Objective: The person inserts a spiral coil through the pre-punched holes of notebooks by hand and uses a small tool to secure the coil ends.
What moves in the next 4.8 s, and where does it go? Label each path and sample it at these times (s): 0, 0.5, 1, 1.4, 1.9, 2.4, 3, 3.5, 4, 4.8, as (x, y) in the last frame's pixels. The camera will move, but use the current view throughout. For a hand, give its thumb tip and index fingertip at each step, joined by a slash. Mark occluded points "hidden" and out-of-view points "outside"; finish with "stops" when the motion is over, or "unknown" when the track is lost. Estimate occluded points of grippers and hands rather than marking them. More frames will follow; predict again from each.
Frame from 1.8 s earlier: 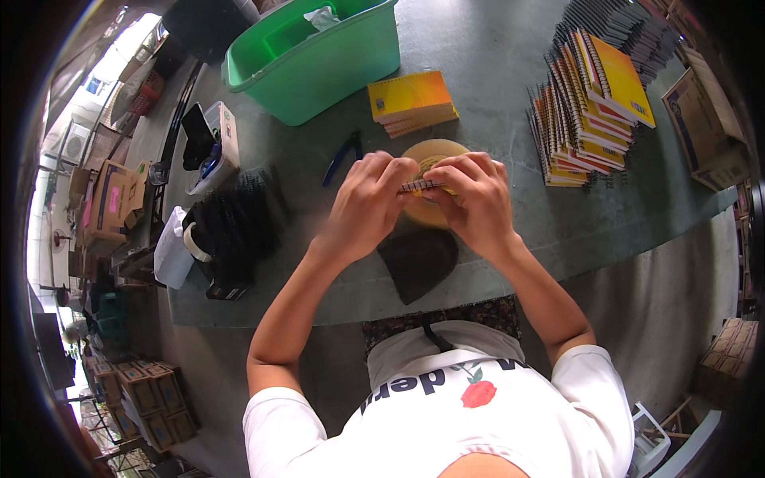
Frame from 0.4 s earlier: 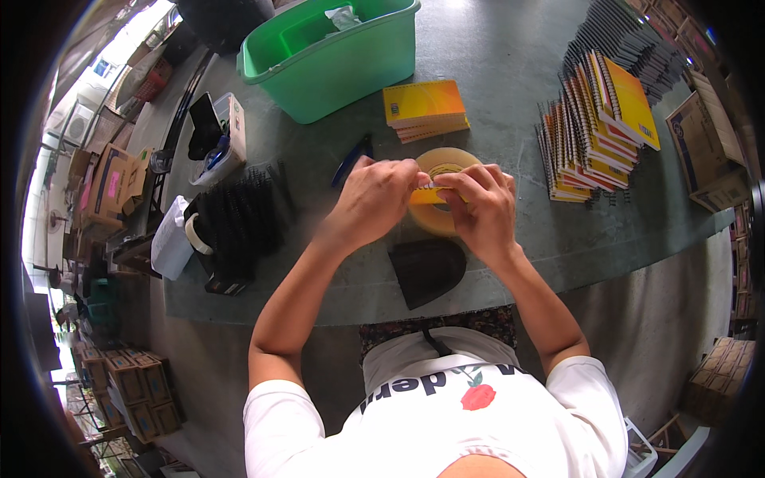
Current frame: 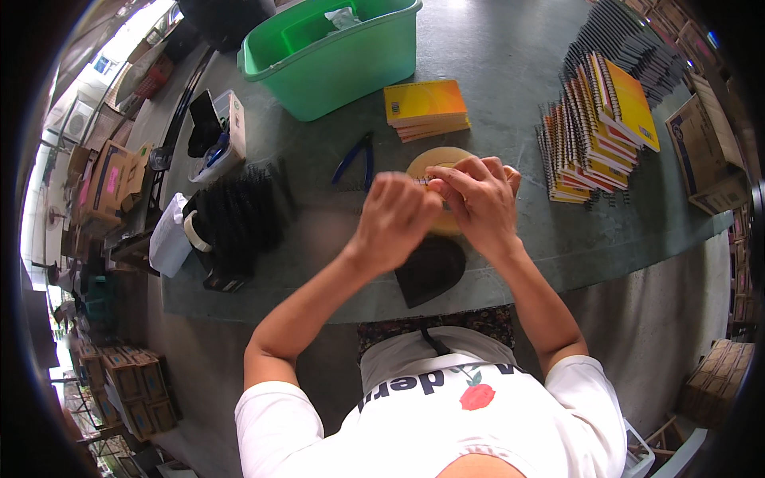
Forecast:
black rubber pad: (432, 272) (434, 280) (430, 270) (389, 177) (420, 164) (459, 220) (429, 266) stops
yellow notebook: (440, 197) (429, 189) (432, 189) (444, 191) (459, 194) (458, 182) (456, 190) (420, 185) (489, 178) (636, 74)
black spiral coil: (418, 180) (408, 181) (413, 179) (434, 175) (457, 185) (460, 178) (461, 181) (418, 175) (486, 167) hidden
left hand: (439, 215)/(429, 202) (431, 276)/(427, 241) (423, 265)/(426, 233) (387, 208)/(395, 180) (420, 179)/(436, 149) (437, 202)/(452, 171) (466, 185)/(469, 171) (482, 198)/(484, 183) (488, 160)/(489, 127) (629, 87)/(642, 79)
right hand: (440, 186)/(439, 174) (440, 183)/(438, 175) (439, 178)/(440, 169) (458, 183)/(457, 167) (465, 199)/(457, 182) (465, 197)/(457, 178) (471, 195)/(464, 184) (472, 193)/(473, 187) (514, 177)/(512, 163) (641, 141)/(635, 129)

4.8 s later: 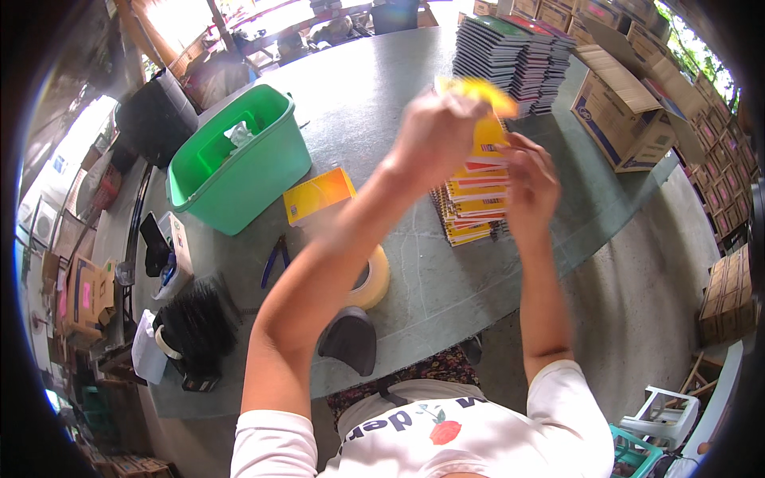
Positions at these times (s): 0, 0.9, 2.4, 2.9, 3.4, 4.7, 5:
yellow notebook: (478, 98) (478, 115) stops
yellow notebook: (318, 194) (316, 181) (350, 264) (346, 265) (348, 266) (332, 264) (334, 266)
black spiral coil: hidden hidden (296, 274) (289, 273) (289, 273) (302, 254) (305, 259)
left hand: (470, 117)/(481, 101) (306, 217)/(308, 209) (291, 276)/(294, 283) (290, 272)/(283, 261) (294, 275)/(285, 263) (351, 336)/(338, 308) (342, 336)/(332, 309)
right hand: (504, 160)/(498, 150) (379, 225)/(375, 217) (311, 268)/(310, 262) (312, 273)/(304, 265) (314, 271)/(312, 259) (312, 256)/(316, 247) (317, 258)/(319, 253)

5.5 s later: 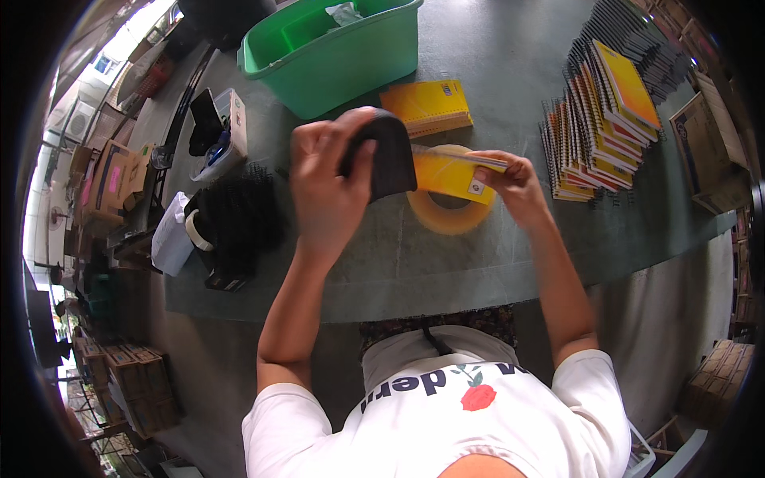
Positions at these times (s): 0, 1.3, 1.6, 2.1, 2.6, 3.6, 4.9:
black rubber pad: (382, 155) (440, 272) stops
yellow notebook: (452, 173) (441, 182) (463, 186) (431, 177) (695, 99) (638, 99) (638, 99)
yellow notebook: (426, 100) (426, 100) (426, 100) (426, 100) (426, 100) (452, 178) (458, 181)
black spiral coil: (424, 151) (436, 175) (467, 175) (424, 165) (486, 137) (619, 86) (619, 86)
black spiral coil: hidden hidden hidden hidden hidden (296, 179) (399, 181)
left hand: (381, 165)/(391, 139) (450, 234)/(457, 219) (462, 177)/(465, 161) (489, 189)/(496, 177) (415, 92)/(411, 71) (326, 194)/(311, 197) (404, 184)/(400, 184)
right hand: (475, 177)/(468, 161) (469, 187)/(457, 170) (469, 191)/(461, 182) (475, 195)/(470, 192) (677, 103)/(683, 78) (472, 177)/(468, 166) (430, 178)/(416, 166)

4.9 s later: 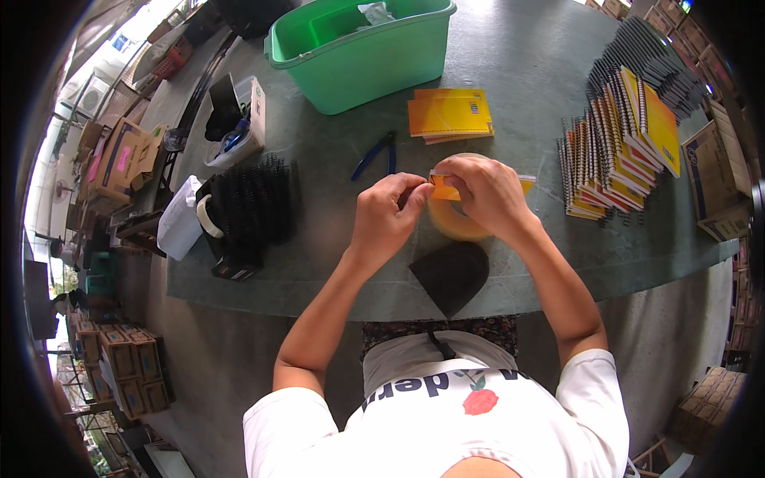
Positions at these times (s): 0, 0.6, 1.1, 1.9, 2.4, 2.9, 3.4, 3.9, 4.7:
black rubber pad: (452, 276) (452, 276) (452, 276) (410, 180) (453, 244) (454, 258) (447, 277) (447, 277) (454, 282)
yellow notebook: (476, 188) (477, 187) (477, 191) (475, 197) (467, 201) (465, 198) (460, 195) (458, 193) (450, 192)
black spiral coil: (423, 183) (419, 173) (420, 175) (440, 183) (425, 189) (426, 185) (459, 185) (458, 180) (430, 184)
left hand: (428, 187)/(423, 186) (419, 187)/(413, 172) (452, 243)/(454, 219) (413, 192)/(428, 170) (428, 209)/(445, 190) (441, 235)/(457, 211) (449, 190)/(455, 172) (455, 187)/(446, 181) (456, 265)/(460, 246)
right hand: (452, 182)/(440, 170) (440, 174)/(439, 160) (446, 181)/(443, 164) (485, 204)/(480, 185) (480, 207)/(473, 189) (483, 207)/(478, 185) (477, 195)/(474, 181) (471, 191)/(468, 179) (463, 185)/(463, 175)

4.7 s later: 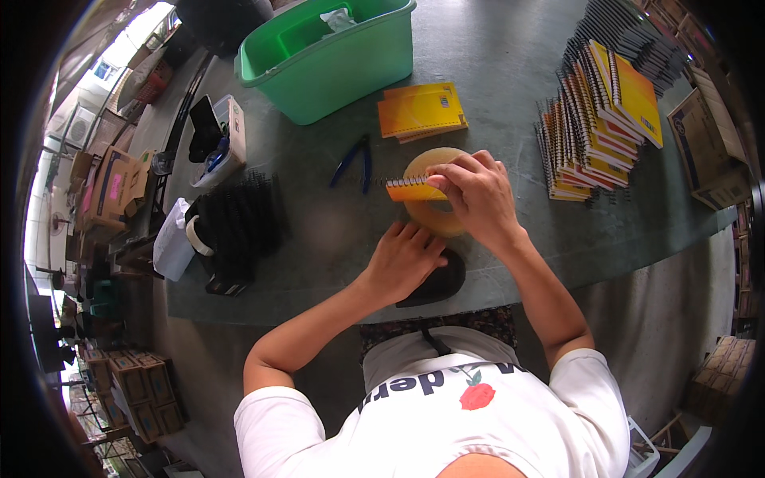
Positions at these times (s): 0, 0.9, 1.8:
black rubber pad: (439, 278) (433, 291) (429, 200)
yellow notebook: (424, 189) (426, 182) (453, 188)
black spiral coil: (403, 183) (406, 171) (446, 174)
left hand: (440, 261)/(441, 242) (431, 278)/(432, 253) (404, 179)/(416, 153)
right hand: (435, 180)/(435, 171) (440, 176)/(441, 169) (462, 185)/(458, 174)

